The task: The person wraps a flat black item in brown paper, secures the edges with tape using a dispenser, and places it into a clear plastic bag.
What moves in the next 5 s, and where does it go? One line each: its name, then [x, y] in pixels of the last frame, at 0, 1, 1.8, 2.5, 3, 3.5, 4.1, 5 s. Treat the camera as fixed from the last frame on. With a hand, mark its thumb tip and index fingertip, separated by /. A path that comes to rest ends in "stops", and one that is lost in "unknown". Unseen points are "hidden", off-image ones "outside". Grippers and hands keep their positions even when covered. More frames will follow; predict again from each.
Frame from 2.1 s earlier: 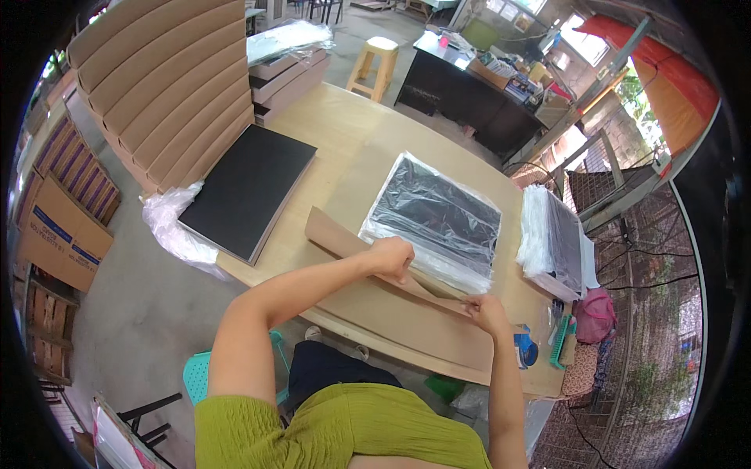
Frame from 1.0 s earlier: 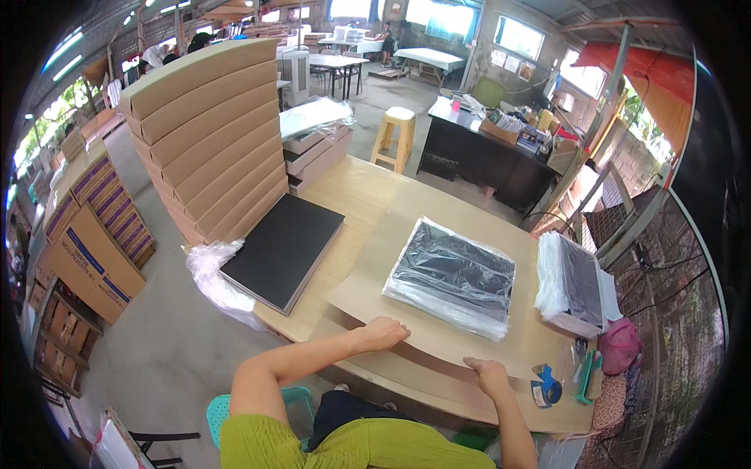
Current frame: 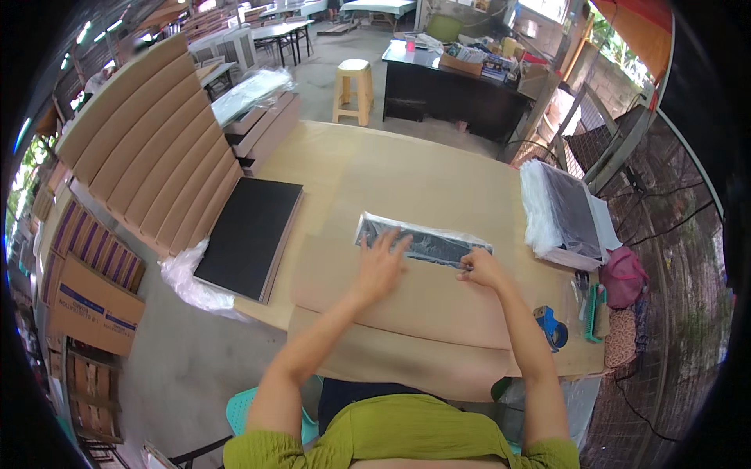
brown wrapping paper sheet: [411, 295] [411, 295] [413, 283] [414, 266] [413, 269] [402, 276] [389, 279] [407, 279]
left hand: [403, 268]/[407, 238] [421, 319]/[419, 292] [419, 318]/[416, 292] [426, 303]/[402, 279] [420, 308]/[403, 284] [412, 302]/[401, 282] [337, 265]/[330, 247] [423, 314]/[395, 287]
right hand: [459, 277]/[464, 266] [438, 193]/[436, 189] [432, 187]/[431, 186] [425, 282]/[422, 277] [419, 286]/[420, 285] [416, 293]/[416, 290] [410, 306]/[404, 290] [422, 286]/[422, 286]

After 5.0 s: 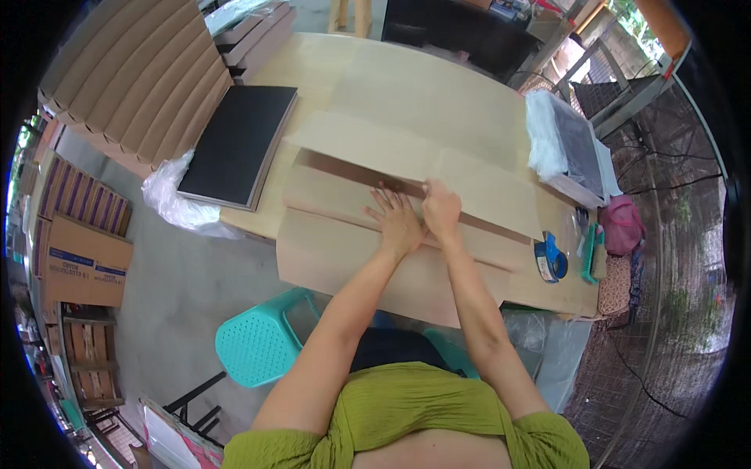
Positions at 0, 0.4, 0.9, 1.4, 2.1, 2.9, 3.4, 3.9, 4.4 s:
blue tape dispenser: [550, 258] [550, 258] [550, 258] [550, 258] [554, 247] [415, 170] [356, 192] [466, 224] hidden
left hand: [425, 223]/[397, 192] [419, 220]/[402, 194] [324, 202]/[302, 176] [352, 218]/[361, 190] [344, 225]/[357, 192] [353, 226]/[328, 170] [354, 226]/[346, 173] [351, 219]/[369, 189] [352, 219]/[368, 187]
right hand: [426, 189]/[427, 190] [423, 198]/[423, 198] [411, 237]/[415, 205] [370, 233]/[375, 185] [535, 273]/[557, 248] [431, 203]/[416, 169] [389, 214]/[366, 187] [491, 242]/[467, 217] [533, 265]/[522, 261]

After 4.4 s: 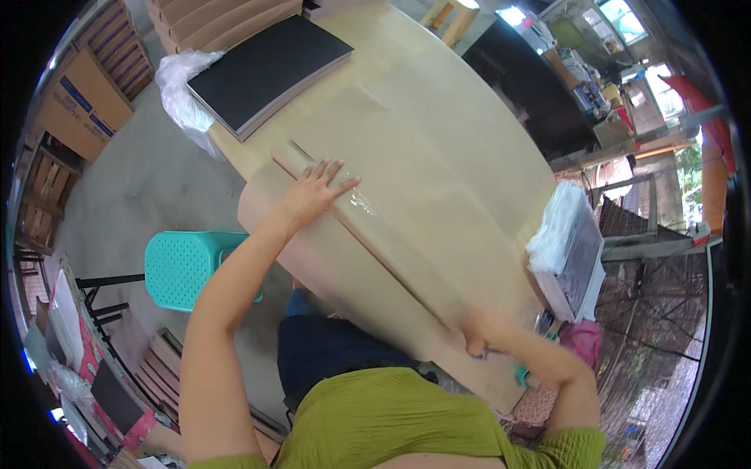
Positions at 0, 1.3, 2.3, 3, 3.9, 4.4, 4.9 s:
brown wrapping paper sheet: [405, 211] [402, 209] [422, 207] [438, 210] [449, 209] [437, 204] [444, 200]
blue tape dispenser: hidden [481, 288] [504, 352] stops
left hand: [329, 201]/[361, 179] [326, 222]/[352, 184] [384, 190]/[372, 166] [424, 337]/[412, 311] [409, 271]/[418, 250] [424, 263]/[449, 240] [423, 261]/[448, 239]
right hand: [478, 346]/[469, 335] [456, 309]/[486, 292] [477, 234]/[475, 234] [449, 290]/[456, 249] [426, 283]/[457, 249] [415, 289]/[443, 288] [413, 308]/[411, 302]

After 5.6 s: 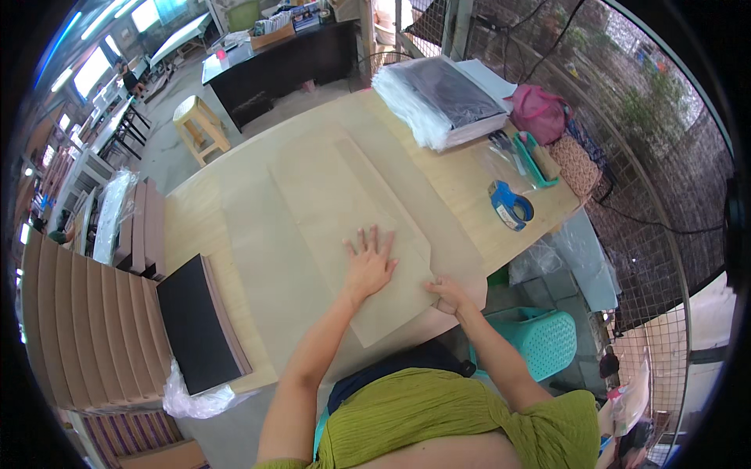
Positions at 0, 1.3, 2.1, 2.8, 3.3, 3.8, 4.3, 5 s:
brown wrapping paper sheet: [356, 225] [345, 237] [352, 232] [352, 226] [352, 233] [350, 232] stops
left hand: [396, 263]/[395, 235] [346, 322]/[371, 280] [351, 303]/[371, 279] [350, 306]/[364, 274] [357, 304]/[363, 271] [353, 305]/[359, 272] [359, 300]/[364, 275] [361, 301]/[372, 279]
right hand: [424, 285]/[416, 279] [427, 286]/[423, 285] [419, 318]/[426, 313] [390, 290]/[412, 278] [389, 342]/[395, 320] [390, 344]/[410, 310] [363, 315]/[367, 312] [489, 289]/[485, 294]

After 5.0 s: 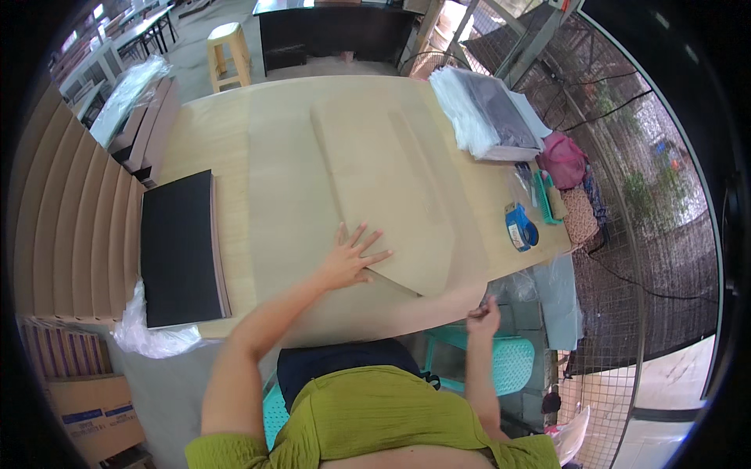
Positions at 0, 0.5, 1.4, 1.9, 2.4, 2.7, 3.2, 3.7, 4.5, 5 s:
brown wrapping paper sheet: [385, 193] [383, 188] [383, 187] [382, 181] [379, 180] [380, 178] [377, 175] [378, 180] stops
left hand: [374, 269]/[394, 250] [402, 253]/[391, 213] [399, 264]/[388, 216] [400, 260]/[389, 219] [379, 264]/[375, 221] [376, 265]/[372, 220] [376, 269]/[377, 230] [394, 302]/[395, 268] [392, 294]/[390, 260] [394, 277]/[388, 259]
right hand: [490, 292]/[485, 296] [409, 235]/[402, 202] [428, 259]/[434, 241] [422, 255]/[412, 216] [402, 259]/[387, 216] [402, 259]/[388, 217] [400, 260]/[388, 216] [421, 256]/[454, 215] [427, 276]/[416, 254] [424, 266]/[415, 252]

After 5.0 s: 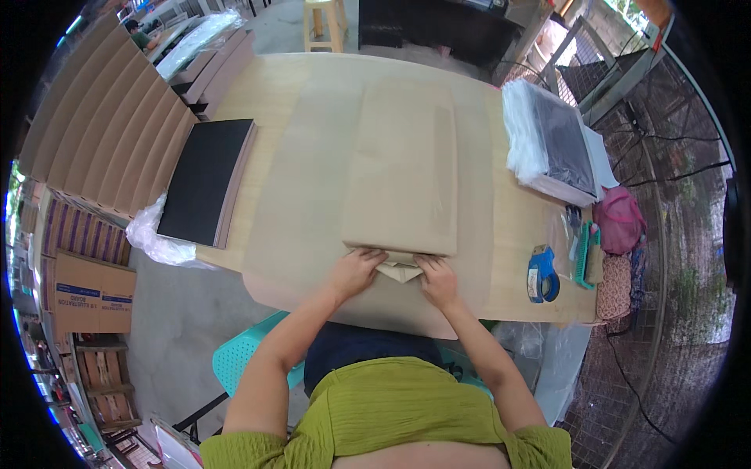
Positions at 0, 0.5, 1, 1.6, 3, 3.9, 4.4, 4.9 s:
brown wrapping paper sheet: [402, 176] [402, 169] [386, 187] [396, 200] [384, 174] [390, 180] [381, 180] [378, 160]
blue tape dispenser: [542, 274] [542, 274] [542, 274] [542, 274] [542, 274] [543, 268] [441, 219] [409, 184]
small clear plastic bag: [557, 234] [557, 234] [557, 234] [557, 234] [557, 234] [557, 234] [446, 249] [409, 226]
left hand: [381, 272]/[383, 254] [374, 258]/[373, 242] [331, 264]/[340, 248] [369, 267]/[366, 261] [353, 233]/[310, 218] [357, 228]/[306, 225] [359, 229]/[322, 230] [356, 230]/[318, 217]
right hand: [420, 275]/[416, 257] [414, 252]/[411, 246] [386, 270]/[386, 268] [418, 282]/[408, 254] [378, 234]/[390, 233] [531, 280]/[554, 254] [447, 238]/[450, 200] [420, 195]/[419, 162]

